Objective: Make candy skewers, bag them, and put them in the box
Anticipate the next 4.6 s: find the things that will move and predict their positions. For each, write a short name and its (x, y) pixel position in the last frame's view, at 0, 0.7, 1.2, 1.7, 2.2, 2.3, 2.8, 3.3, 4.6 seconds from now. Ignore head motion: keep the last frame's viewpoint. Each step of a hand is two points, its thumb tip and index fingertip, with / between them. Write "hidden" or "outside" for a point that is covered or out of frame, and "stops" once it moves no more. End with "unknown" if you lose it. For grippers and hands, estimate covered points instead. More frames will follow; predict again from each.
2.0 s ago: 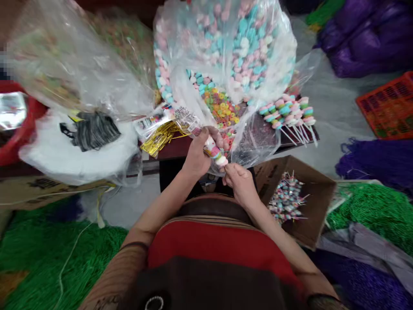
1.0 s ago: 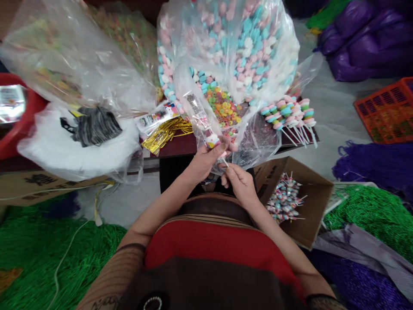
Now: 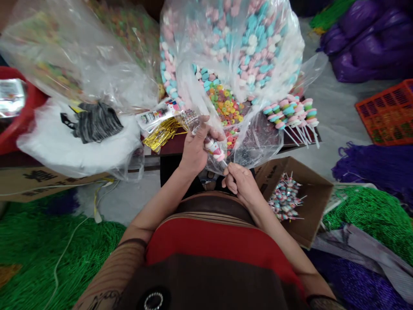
marshmallow candy skewer: (214, 149) (217, 142) (213, 144) (214, 140) (222, 132) (221, 131) (225, 137) (224, 137) (226, 140)
clear printed candy wrapper: (201, 132) (210, 132) (205, 134) (208, 131) (221, 120) (221, 118) (228, 127) (228, 128) (229, 134)
left hand: (206, 118)/(207, 120) (208, 125)/(213, 122) (211, 126)/(214, 133) (215, 126)/(220, 133) (229, 142)/(230, 141) (225, 140)/(226, 141) (229, 145)/(226, 151) (225, 147)/(223, 148) (227, 151)/(224, 149)
right hand: (228, 161)/(225, 174) (233, 161)/(228, 168) (228, 159)/(222, 160) (223, 161)/(217, 155) (223, 159)/(221, 147) (222, 162)/(219, 150) (230, 146)/(225, 144) (230, 146)/(224, 144) (228, 150)/(225, 147)

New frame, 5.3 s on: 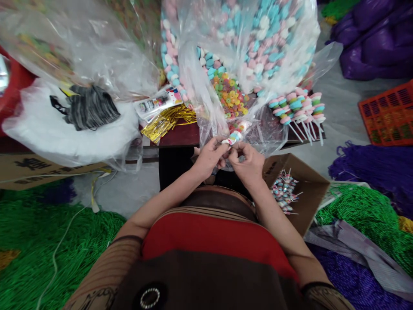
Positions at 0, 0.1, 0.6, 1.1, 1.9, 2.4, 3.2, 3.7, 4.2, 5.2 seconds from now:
marshmallow candy skewer: (234, 138) (236, 137) (230, 129) (232, 133) (236, 140) (230, 135) (230, 136) (231, 137) (232, 139) (234, 142)
clear printed candy wrapper: (240, 132) (241, 131) (231, 118) (236, 124) (240, 135) (232, 126) (232, 126) (233, 127) (235, 130) (238, 134)
left hand: (229, 144)/(227, 143) (232, 145)/(231, 146) (229, 139)/(228, 134) (229, 143)/(231, 133) (234, 140)/(231, 146) (232, 143)/(226, 144) stops
right hand: (235, 149)/(231, 149) (237, 149)/(233, 149) (238, 145)/(234, 140) (235, 143)/(230, 142) (238, 148)/(236, 148) (235, 146)/(230, 145) (236, 146)/(232, 144) (235, 147)/(232, 147) (236, 152)/(235, 153) (237, 154)/(234, 156)

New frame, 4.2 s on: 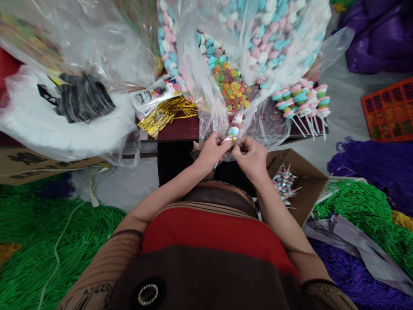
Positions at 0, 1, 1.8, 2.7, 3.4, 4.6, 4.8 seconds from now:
marshmallow candy skewer: (232, 133) (234, 136) (234, 135) (233, 136) (236, 135) (225, 136) (223, 138)
clear printed candy wrapper: (236, 124) (239, 128) (237, 127) (237, 128) (238, 128) (219, 129) (218, 130)
left hand: (231, 142)/(225, 141) (230, 145)/(226, 140) (231, 143)/(226, 139) (229, 142)/(225, 139) (231, 143)/(227, 141) (218, 117)/(227, 119) (219, 120)/(227, 125)
right hand: (236, 147)/(235, 148) (237, 149)/(234, 151) (235, 146)/(234, 145) (234, 150)/(231, 151) (221, 158)/(220, 161) (245, 156)/(236, 148) (246, 154)/(241, 147)

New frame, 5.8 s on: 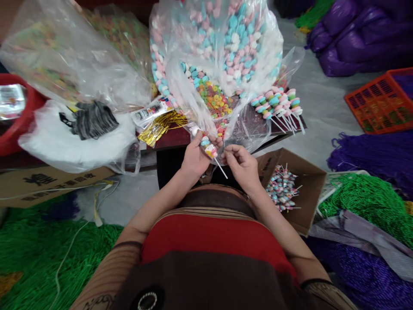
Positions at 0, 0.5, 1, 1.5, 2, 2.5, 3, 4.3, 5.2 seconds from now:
marshmallow candy skewer: (207, 145) (212, 151) (211, 151) (203, 147) (207, 148) (207, 149) (205, 144) (220, 135) (216, 136)
clear printed candy wrapper: (203, 139) (209, 145) (208, 146) (198, 141) (203, 142) (203, 143) (199, 138) (217, 130) (212, 132)
left hand: (201, 129)/(208, 134) (207, 130)/(214, 138) (204, 134)/(213, 137) (195, 128)/(203, 135) (198, 131)/(206, 135) (200, 130)/(208, 137) (195, 123)/(205, 132) (219, 146)/(217, 147) (223, 148)/(216, 147)
right hand: (226, 153)/(221, 151) (224, 160)/(218, 160) (221, 161)/(219, 162) (226, 158)/(222, 157) (221, 158)/(215, 158) (214, 162)/(212, 160) (213, 163)/(212, 159) (227, 153)/(224, 145) (227, 152)/(223, 147)

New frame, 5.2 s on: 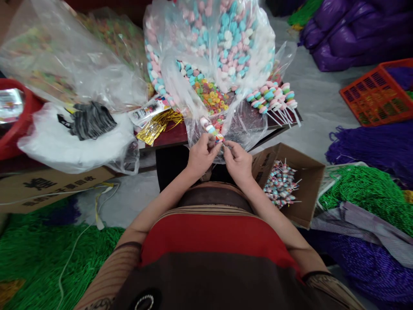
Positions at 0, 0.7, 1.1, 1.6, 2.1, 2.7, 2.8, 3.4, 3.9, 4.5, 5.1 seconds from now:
marshmallow candy skewer: (213, 132) (210, 133) (211, 134) (213, 138) (207, 136) (206, 141) (208, 141) (204, 138) (200, 138) (198, 137) (202, 140)
clear printed candy wrapper: (209, 127) (206, 129) (207, 132) (209, 135) (203, 134) (202, 138) (203, 138) (200, 136) (197, 136) (195, 135) (200, 138)
left hand: (220, 143)/(214, 142) (218, 141)/(213, 146) (221, 145)/(218, 148) (204, 129)/(216, 124) (201, 122)/(202, 123) (204, 126)/(205, 126) (202, 124)/(206, 125) (197, 126)/(201, 125) (185, 123)/(195, 122) (185, 123)/(194, 119) (189, 123)/(201, 123)
right hand: (225, 147)/(220, 143) (223, 142)/(221, 138) (223, 145)/(217, 141) (228, 141)/(221, 137) (226, 141)/(223, 150) (221, 146)/(222, 156) (220, 147)/(223, 156) (221, 146)/(223, 155) (221, 148)/(220, 142) (232, 144)/(227, 143) (213, 153)/(216, 161)

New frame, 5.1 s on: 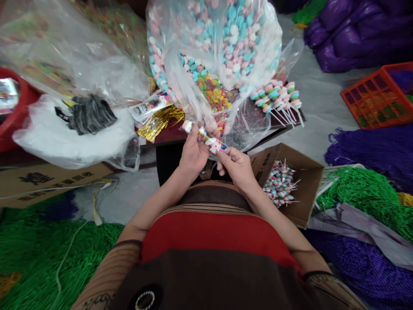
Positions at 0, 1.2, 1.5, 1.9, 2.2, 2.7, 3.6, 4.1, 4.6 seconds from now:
marshmallow candy skewer: (205, 138) (208, 150) (209, 154) (209, 157) (206, 156) (210, 157) (216, 135) (218, 123) (215, 122)
clear printed candy wrapper: (203, 136) (207, 147) (208, 151) (209, 154) (205, 153) (209, 153) (214, 132) (218, 118) (214, 117)
left hand: (193, 120)/(204, 120) (200, 119)/(204, 121) (206, 123)/(209, 125) (208, 128)/(208, 132) (202, 126)/(202, 127) (207, 129)/(207, 127) (214, 123)/(220, 126) (225, 136)/(226, 144) (223, 139)/(218, 148)
right hand: (217, 151)/(219, 160) (213, 166)/(211, 149) (211, 164)/(210, 149) (211, 162)/(210, 149) (207, 171)/(206, 148) (207, 164)/(207, 154) (219, 153)/(221, 163) (218, 158)/(214, 161) (222, 151)/(217, 155)

